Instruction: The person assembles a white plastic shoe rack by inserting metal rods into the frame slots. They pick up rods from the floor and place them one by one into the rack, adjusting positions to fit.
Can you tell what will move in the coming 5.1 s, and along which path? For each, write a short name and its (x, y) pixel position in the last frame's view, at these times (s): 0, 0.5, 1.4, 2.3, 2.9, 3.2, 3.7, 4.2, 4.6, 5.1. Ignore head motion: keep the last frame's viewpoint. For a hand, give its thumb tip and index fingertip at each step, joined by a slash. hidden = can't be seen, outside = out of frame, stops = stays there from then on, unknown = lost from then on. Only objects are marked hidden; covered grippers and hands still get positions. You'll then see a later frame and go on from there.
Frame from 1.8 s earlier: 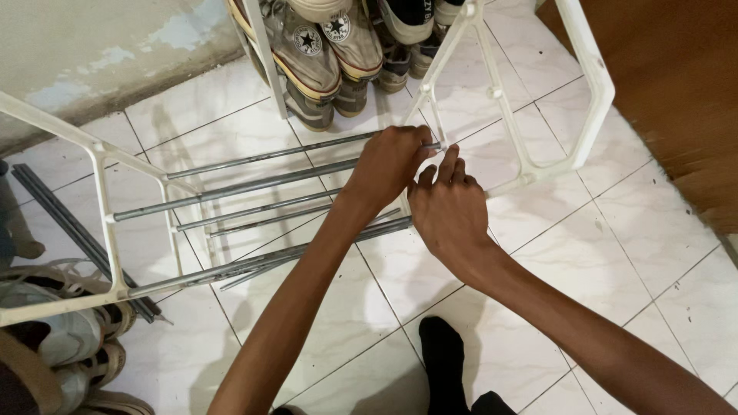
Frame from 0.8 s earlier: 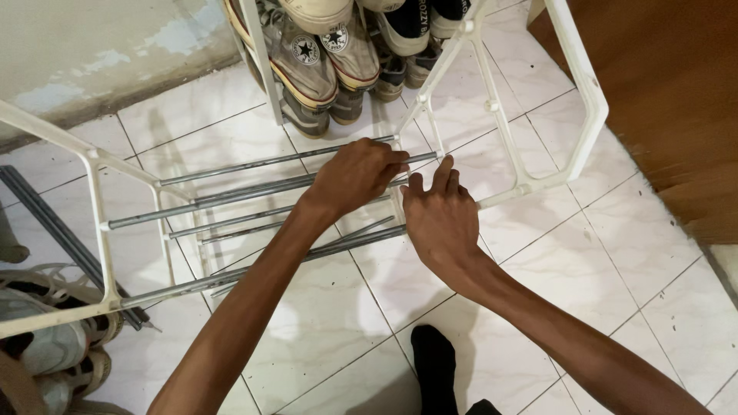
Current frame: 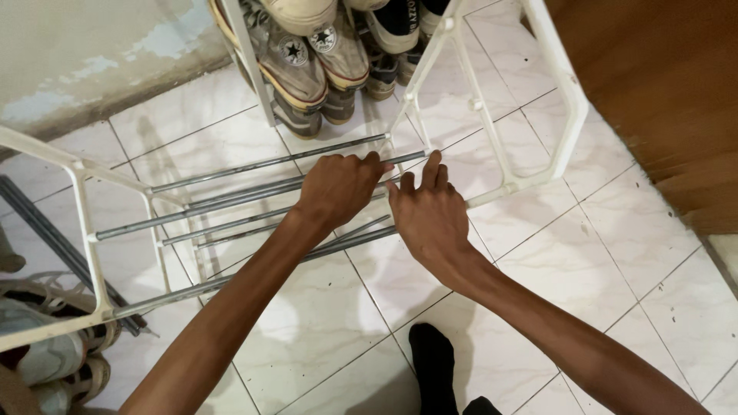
white plastic shoe rack with metal rods: (288, 213) (288, 211) (293, 215) (294, 215) (299, 217) (297, 216) (308, 208) (307, 205) (303, 200) (287, 191)
gray metal rod: (262, 194) (264, 191) (269, 192) (271, 199) (283, 204) (277, 205) (301, 192) (304, 190) (294, 185) (264, 172)
left hand: (387, 171)/(366, 172) (389, 166)/(367, 176) (395, 170)/(374, 164) (399, 167)/(382, 168) (329, 167)/(334, 157) (303, 180)/(304, 170) (181, 208)/(100, 206) (218, 217)/(132, 218) (207, 217)/(133, 224) (158, 206)/(95, 215)
right hand: (391, 187)/(416, 179) (390, 186)/(416, 184) (399, 187)/(414, 174) (401, 194)/(417, 173) (375, 195)/(389, 164) (379, 191)/(395, 162) (382, 186)/(421, 142) (381, 182)/(416, 148) (373, 174)/(409, 141) (364, 152)/(390, 120)

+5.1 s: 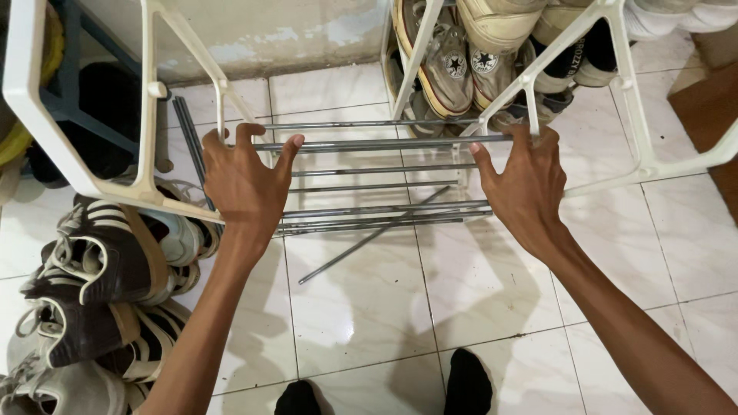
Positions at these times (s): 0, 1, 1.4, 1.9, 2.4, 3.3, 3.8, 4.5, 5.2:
white plastic shoe rack with metal rods: (381, 173) (380, 172) (380, 172) (380, 172) (380, 172) (380, 172) (380, 172) (380, 172) (388, 193)
gray metal rod: (381, 143) (374, 142) (374, 142) (374, 142) (374, 142) (374, 142) (374, 142) (374, 142) (391, 172)
gray metal rod: (375, 234) (375, 234) (375, 234) (359, 228) (323, 266) (398, 250) (421, 211) (382, 165) (404, 147)
left hand: (302, 139)/(257, 132) (283, 195)/(285, 181) (268, 254)/(267, 237) (281, 280)/(277, 267) (226, 301)/(230, 288) (265, 263)/(259, 254) (273, 237)/(267, 223) (262, 188)/(239, 152) (232, 190)/(207, 142)
right hand: (474, 150)/(507, 130) (339, 274)/(347, 266) (311, 271)/(311, 261) (313, 265)/(304, 262) (290, 279)/(292, 274) (318, 267)/(321, 259) (337, 232)/(340, 223) (288, 181)/(299, 171) (326, 151)/(339, 147)

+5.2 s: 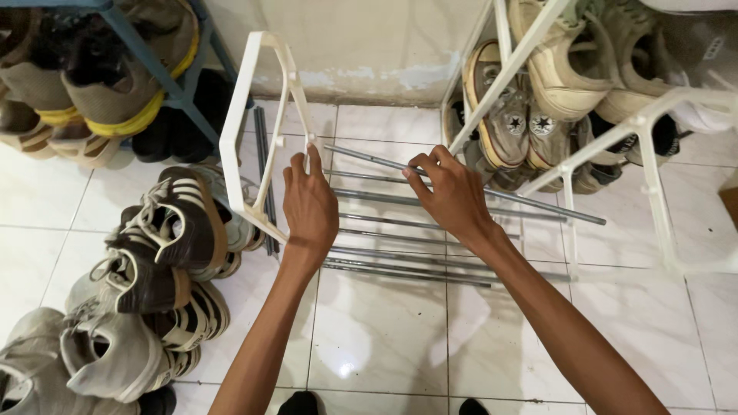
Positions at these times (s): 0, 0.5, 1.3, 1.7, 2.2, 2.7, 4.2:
gray metal rod: (444, 205) (442, 222) stops
gray metal rod: (464, 184) (446, 177) (442, 176) (440, 165) (432, 171) (422, 160) (429, 163)
left hand: (314, 188)/(308, 145) (315, 195)/(291, 159) (321, 183)/(289, 152) (322, 192)/(291, 153) (321, 196)/(286, 152) (314, 194)/(280, 149) (323, 193)/(286, 146)
right hand: (406, 172)/(415, 171) (392, 174)/(397, 170) (383, 174)/(390, 167) (379, 166)/(384, 159) (373, 166)/(372, 174) (363, 160)/(365, 152) (363, 161)/(368, 163)

